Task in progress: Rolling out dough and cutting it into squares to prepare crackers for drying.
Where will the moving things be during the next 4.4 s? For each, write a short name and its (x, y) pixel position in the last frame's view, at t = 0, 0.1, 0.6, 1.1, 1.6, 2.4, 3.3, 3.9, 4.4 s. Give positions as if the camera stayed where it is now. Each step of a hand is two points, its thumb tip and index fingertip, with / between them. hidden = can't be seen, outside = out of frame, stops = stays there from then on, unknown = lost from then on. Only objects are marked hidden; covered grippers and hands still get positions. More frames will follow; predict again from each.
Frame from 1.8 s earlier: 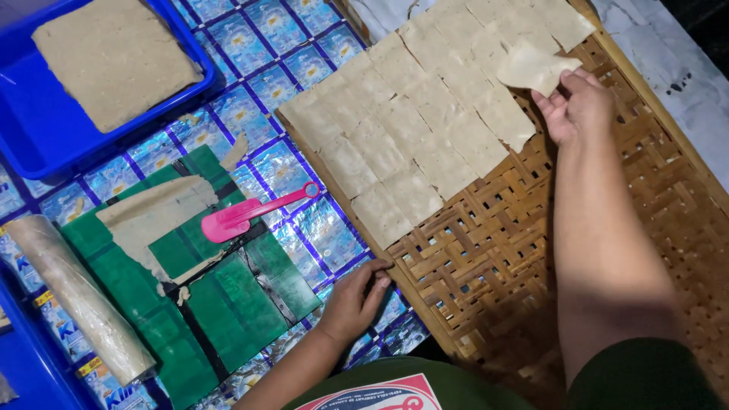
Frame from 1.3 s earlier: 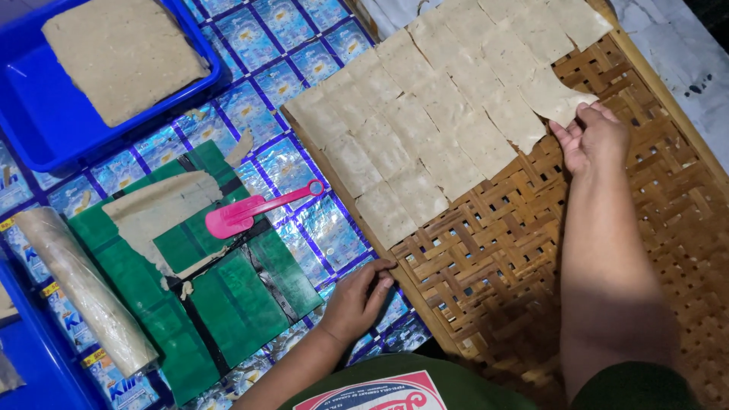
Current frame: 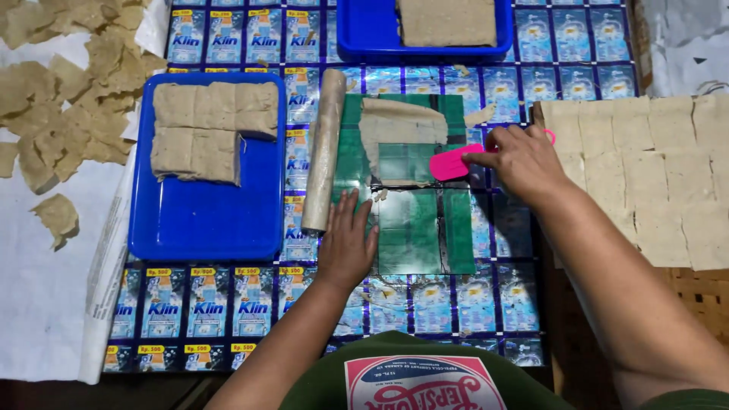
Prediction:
pink plastic spatula: (483, 156) (474, 158) (427, 166) (393, 179) (412, 136) (409, 189) (402, 96) (447, 120) (474, 141)
ragged sheet of dough: (399, 123) (399, 123) (399, 123) (399, 123) (392, 119) (404, 117) (396, 118) (413, 124) (423, 131)
left hand: (375, 227)/(370, 202) (375, 226)/(368, 202) (375, 226)/(364, 199) (372, 224)/(362, 196) (372, 223)/(362, 196) (378, 221)/(359, 205) (370, 214)/(358, 191) (385, 147)/(392, 119) (396, 137)/(397, 117)
right hand: (491, 158)/(472, 160) (477, 156)/(460, 161) (435, 171)/(409, 167) (412, 180)/(390, 170) (423, 148)/(422, 140) (426, 197)/(419, 190) (414, 100)/(406, 95) (443, 136)/(449, 118) (476, 157)/(477, 137)

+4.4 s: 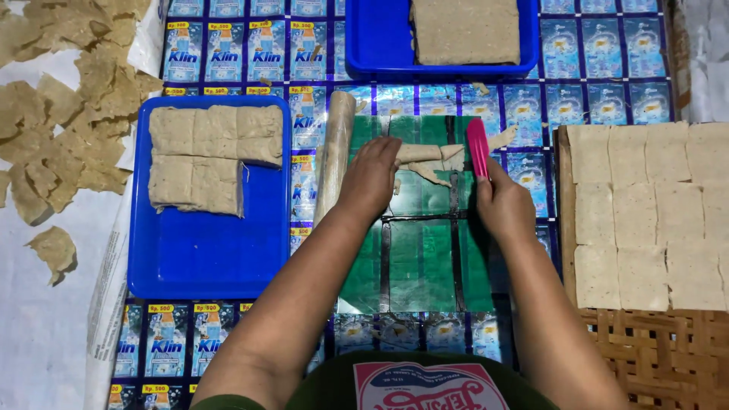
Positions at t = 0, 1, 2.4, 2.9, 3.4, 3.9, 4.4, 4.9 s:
pink plastic spatula: (481, 165) (448, 167) (513, 177) stops
plastic-wrapped rolling pin: (334, 165) (334, 165) (324, 171) (391, 163) (403, 157) (401, 167) (403, 174) (408, 169)
ragged sheet of dough: (427, 157) (412, 157) (409, 146) (435, 156) (435, 156) (416, 160) (417, 150) (415, 169)
left hand: (399, 163)/(400, 141) (401, 177)/(390, 137) (338, 209)/(302, 167) (375, 195)/(375, 145) (396, 117)/(377, 128) (378, 127)/(374, 112) (386, 165)/(373, 137) (383, 137)/(372, 113)
right hand: (482, 183)/(483, 161) (450, 185)/(449, 170) (410, 156)/(419, 117) (430, 135)/(436, 109) (451, 115)/(461, 129) (453, 137)/(449, 117) (444, 169)/(458, 133) (439, 135)/(449, 103)

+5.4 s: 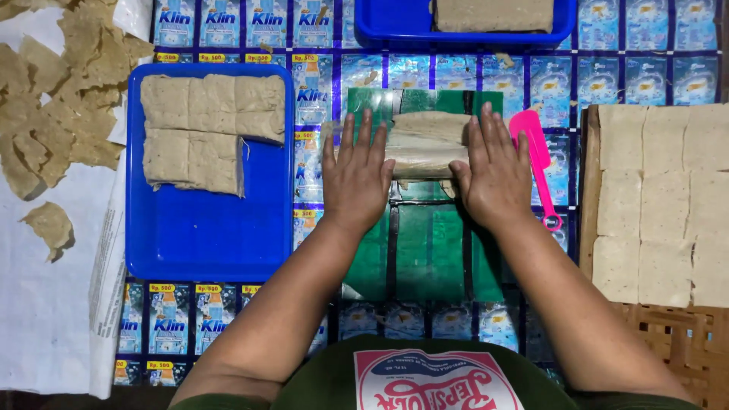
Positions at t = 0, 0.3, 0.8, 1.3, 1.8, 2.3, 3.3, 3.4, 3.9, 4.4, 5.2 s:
plastic-wrapped rolling pin: (417, 163) (415, 182) (405, 234) (404, 182) (418, 147) (419, 150) (415, 192) (417, 191) (412, 147) (411, 158) (413, 199)
ragged sheet of dough: (428, 143) (432, 153) (422, 181) (427, 172) (427, 172) (425, 176) (428, 173) (427, 172) (419, 181) (418, 180) (422, 175)
left hand: (393, 160)/(385, 124) (382, 197)/(384, 166) (371, 246)/(375, 215) (372, 204)/(373, 166) (386, 120)/(371, 126) (375, 111)/(374, 104) (384, 201)/(378, 167) (387, 196)/(378, 162) (371, 96)/(354, 63) (368, 129)/(360, 89) (382, 199)/(369, 159)
right hand: (453, 162)/(471, 119) (460, 205)/(475, 162) (427, 150)/(428, 113) (477, 157)/(487, 158) (484, 116)/(498, 135) (469, 95)/(481, 79) (463, 187)/(483, 146) (464, 180)/(480, 140) (459, 74)/(477, 40) (454, 110)/(474, 66) (458, 190)/(477, 147)

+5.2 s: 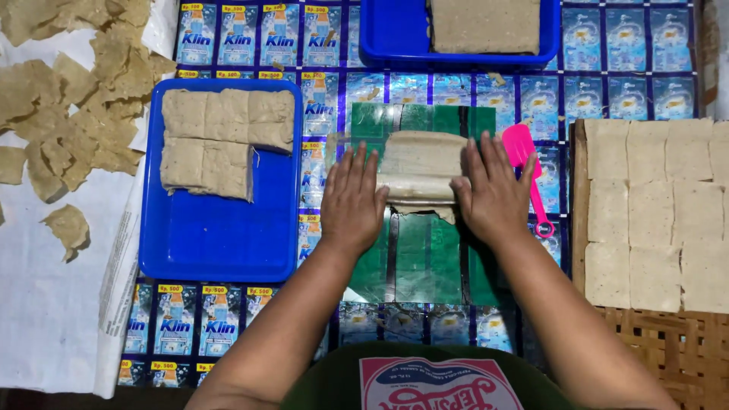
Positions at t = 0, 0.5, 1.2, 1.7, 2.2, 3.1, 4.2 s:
pink plastic spatula: (530, 174) (530, 174) (530, 174) (540, 157) (474, 232) (473, 176) (400, 208)
plastic-wrapped rolling pin: (415, 189) (413, 142) (410, 195) (358, 155) (356, 168) (354, 165) (343, 165)
left hand: (387, 189)/(374, 153) (377, 102)/(359, 67) (395, 214)/(378, 175) (370, 217)/(341, 183) (369, 228)/(357, 199) (369, 228)/(358, 198) (361, 228)/(348, 199)
right hand: (455, 181)/(471, 142) (447, 82)/(461, 45) (470, 200)/(467, 173) (536, 178)/(548, 173) (473, 244)/(482, 247) (469, 188)/(480, 189) (401, 227)/(410, 225)

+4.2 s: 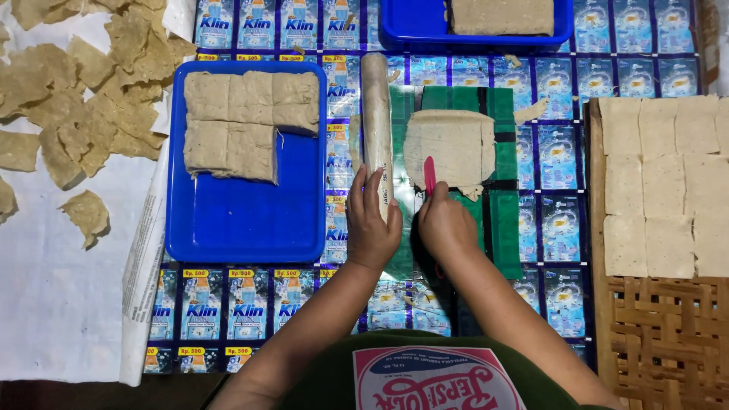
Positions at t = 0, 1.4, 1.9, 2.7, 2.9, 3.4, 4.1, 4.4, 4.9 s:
pink plastic spatula: (431, 182) (531, 132) (492, 130) (528, 170) (527, 171) (496, 174) (548, 186) (527, 191) (541, 157)
plastic-wrapped rolling pin: (377, 138) (396, 137) (390, 134) (389, 135) (390, 136) (389, 133) (388, 136) stops
ragged sheet of dough: (450, 150) (450, 150) (450, 150) (450, 150) (450, 150) (450, 150) (450, 150) (450, 150) (454, 125)
right hand: (429, 203)/(436, 201) (537, 133)/(539, 138) (494, 134)/(500, 133) (532, 175)/(532, 174) (533, 177)/(533, 177) (500, 183)/(496, 176) (552, 198)/(542, 174) (525, 196)/(511, 180) (547, 158)/(553, 163)

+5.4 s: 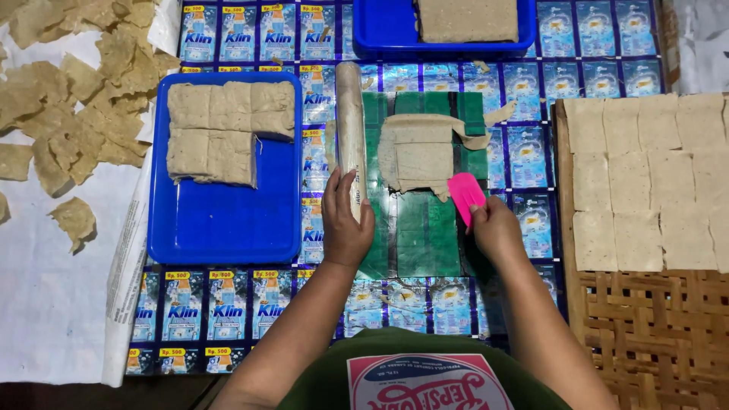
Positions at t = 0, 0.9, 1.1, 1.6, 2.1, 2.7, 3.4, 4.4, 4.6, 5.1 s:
pink plastic spatula: (473, 210) (503, 189) (501, 181) (450, 218) (494, 190) (484, 172) (510, 176) stops
thin dough square: (425, 162) (425, 162) (425, 162) (425, 162) (428, 163) (383, 148) (465, 217) outside outside outside
left hand: (366, 201)/(355, 172) (367, 205)/(357, 176) (367, 204)/(357, 177) (370, 206)/(367, 180) (450, 207)/(431, 161) (382, 140)/(369, 132) (457, 210)/(460, 198) (547, 292)/(555, 267) stops
right hand: (474, 208)/(481, 219) (511, 202)/(506, 187) (509, 191)/(504, 181) (455, 226)/(451, 218) (483, 193)/(472, 183) (474, 196)/(474, 164) (508, 227)/(504, 220) outside outside outside

